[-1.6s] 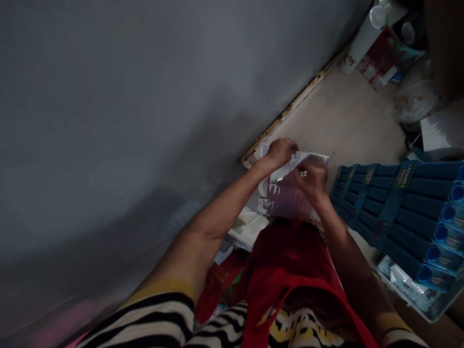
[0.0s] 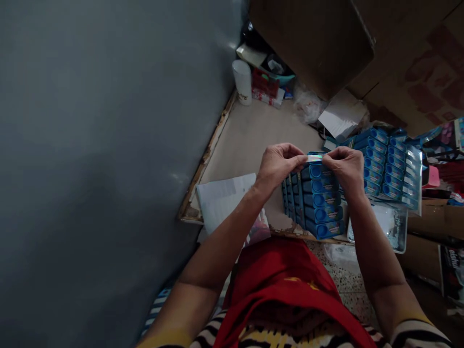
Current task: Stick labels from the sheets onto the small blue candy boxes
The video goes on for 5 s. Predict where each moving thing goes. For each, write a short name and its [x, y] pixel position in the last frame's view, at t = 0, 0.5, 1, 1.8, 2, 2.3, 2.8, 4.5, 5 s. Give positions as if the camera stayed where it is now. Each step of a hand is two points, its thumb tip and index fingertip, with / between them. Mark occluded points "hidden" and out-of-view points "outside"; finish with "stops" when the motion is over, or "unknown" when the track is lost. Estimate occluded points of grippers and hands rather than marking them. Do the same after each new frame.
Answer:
small silver label strip: [315, 158] [315, 158] [324, 153] stops
small silver label strip: hidden hidden hidden hidden hidden [241, 205] [226, 219] [324, 167] [330, 166]
left hand: [311, 155]/[304, 157] [311, 156]/[306, 153] [239, 178]/[235, 167] [230, 188]/[229, 187] [228, 188]/[228, 188] [226, 186]/[227, 185] [205, 206]/[230, 205] [312, 168]/[300, 165] [237, 192]/[234, 183]
right hand: [325, 157]/[325, 161] [321, 158]/[331, 151] unknown

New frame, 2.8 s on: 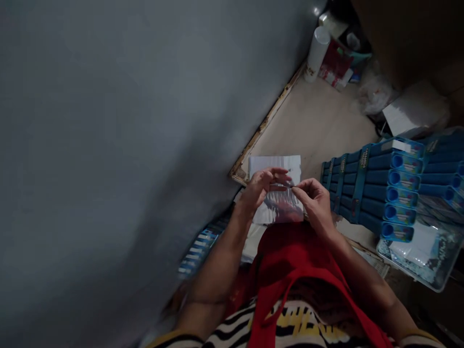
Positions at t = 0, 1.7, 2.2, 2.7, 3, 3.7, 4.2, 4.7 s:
small silver label strip: [285, 186] [398, 163] stops
left hand: [275, 167]/[286, 175] [384, 161]/[364, 155] [281, 168]/[280, 159] [281, 161]/[282, 163] [278, 160]/[279, 162] [280, 161]/[282, 163] stops

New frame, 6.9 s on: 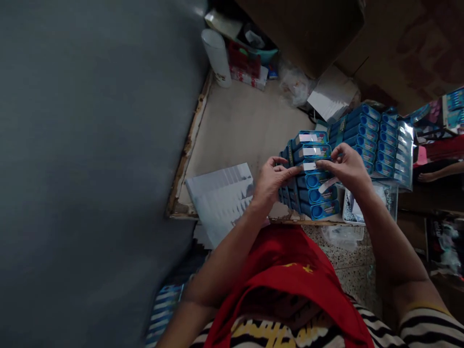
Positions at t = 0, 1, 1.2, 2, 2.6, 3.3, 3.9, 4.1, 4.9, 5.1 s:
small silver label strip: [328, 185] [314, 184] stops
small silver label strip: hidden hidden hidden hidden hidden hidden [239, 189] [238, 197] [312, 225] [319, 200]
left hand: [305, 166]/[288, 163] [311, 184]/[295, 192] [310, 185]/[294, 194] [244, 173]/[237, 168] [233, 174]/[233, 174] [231, 173]/[232, 172] [229, 167]/[228, 167] [213, 168]/[217, 172] [298, 227]/[294, 238] [312, 200]/[305, 208]
right hand: [315, 163]/[332, 160] [323, 178]/[339, 169] [322, 177]/[334, 170] unknown

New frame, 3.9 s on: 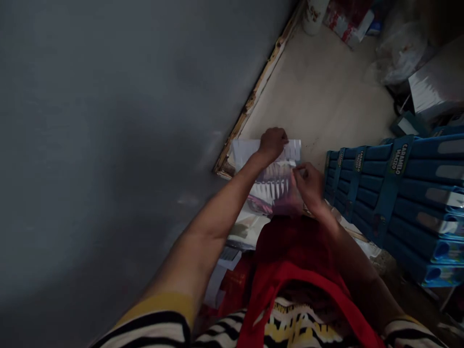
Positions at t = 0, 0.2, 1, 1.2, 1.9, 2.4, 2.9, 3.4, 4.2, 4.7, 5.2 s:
small silver label strip: [450, 147] [450, 147] [450, 147] [450, 147] [450, 147] [450, 147] [450, 147] [450, 147] [450, 147] [450, 147] [429, 96]
small silver label strip: [450, 172] [450, 172] [450, 172] [450, 172] [450, 172] [450, 172] [450, 172] [450, 172] [450, 172] [450, 172] [415, 136]
small silver label strip: [444, 196] [444, 196] [444, 196] [444, 196] [444, 196] [444, 196] [444, 196] [444, 196] [444, 196] [444, 196] [397, 171]
small silver label strip: [436, 223] [436, 223] [436, 223] [436, 223] [436, 223] [436, 223] [436, 223] [436, 223] [436, 223] [436, 223] [376, 199]
small silver label strip: [294, 172] [301, 187] [442, 304] [457, 263] [428, 242] [445, 250] [445, 250] [445, 250] [445, 250] [445, 250] [379, 239]
small silver label strip: hidden hidden hidden hidden hidden outside outside [436, 278] [409, 259] [410, 251] [357, 259]
left hand: [286, 142]/[286, 141] [280, 141]/[278, 146] [427, 303]/[404, 307] [460, 267]/[433, 267] [436, 250]/[391, 243] [458, 320]/[421, 264] outside/[431, 327] outside/[413, 276] [399, 251]/[369, 234] [370, 198]/[347, 176] unknown
right hand: [295, 170]/[295, 171] [302, 186]/[303, 189] outside/[453, 316] outside [444, 244]/outside outside outside outside [450, 272]/outside outside/[432, 195] [428, 223]/[423, 168]

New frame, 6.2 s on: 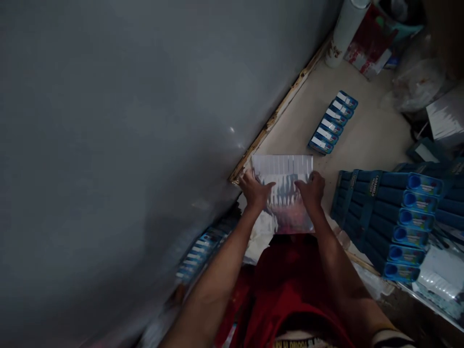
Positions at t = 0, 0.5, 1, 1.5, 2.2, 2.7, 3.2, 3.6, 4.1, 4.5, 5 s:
small silver label strip: hidden hidden hidden hidden hidden hidden hidden [283, 214] [405, 219] [415, 195] [404, 182]
small silver label strip: hidden hidden hidden hidden hidden hidden hidden hidden hidden [415, 228] [403, 209]
left hand: [272, 184]/[250, 172] [267, 187]/[259, 172] [261, 199]/[257, 183] [263, 188]/[261, 191] [263, 182]/[261, 180] [272, 175]/[272, 168] [272, 175]/[269, 164] [268, 168]/[266, 163] [393, 195]/[381, 206] [418, 191]/[393, 195] [410, 178]/[392, 185]
right hand: [298, 182]/[311, 174] [308, 187]/[304, 179] [301, 194]/[304, 182] [295, 194]/[292, 185] [312, 178]/[314, 183] [282, 175]/[278, 164] [278, 187]/[272, 178] [280, 212]/[280, 214] [439, 225]/[428, 230] [435, 193]/[426, 201] [419, 182]/[415, 186]

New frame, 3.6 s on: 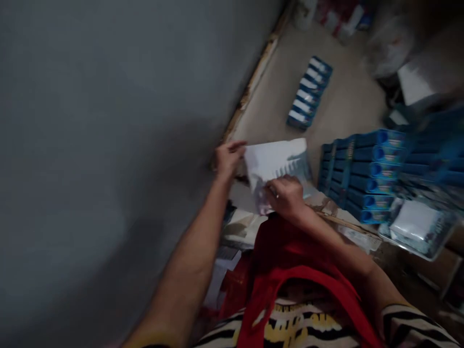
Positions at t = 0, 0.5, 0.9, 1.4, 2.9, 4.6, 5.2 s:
small silver label strip: [270, 189] [372, 165] [382, 147] [374, 139] [384, 138] stops
small silver label strip: hidden hidden [384, 178] [376, 166] [373, 156] [385, 155] [385, 155]
left hand: [247, 148]/[245, 144] [357, 140]/[354, 161] [383, 142]/[364, 151] [377, 132]/[363, 143] [378, 150]/[363, 157] [242, 151]/[243, 141] [241, 152]/[239, 139]
right hand: [266, 187]/[267, 190] [396, 163]/[391, 172] [398, 142]/[391, 152] [387, 137]/[384, 142] [396, 152]/[416, 144] [268, 159]/[260, 153] [253, 160]/[243, 151]

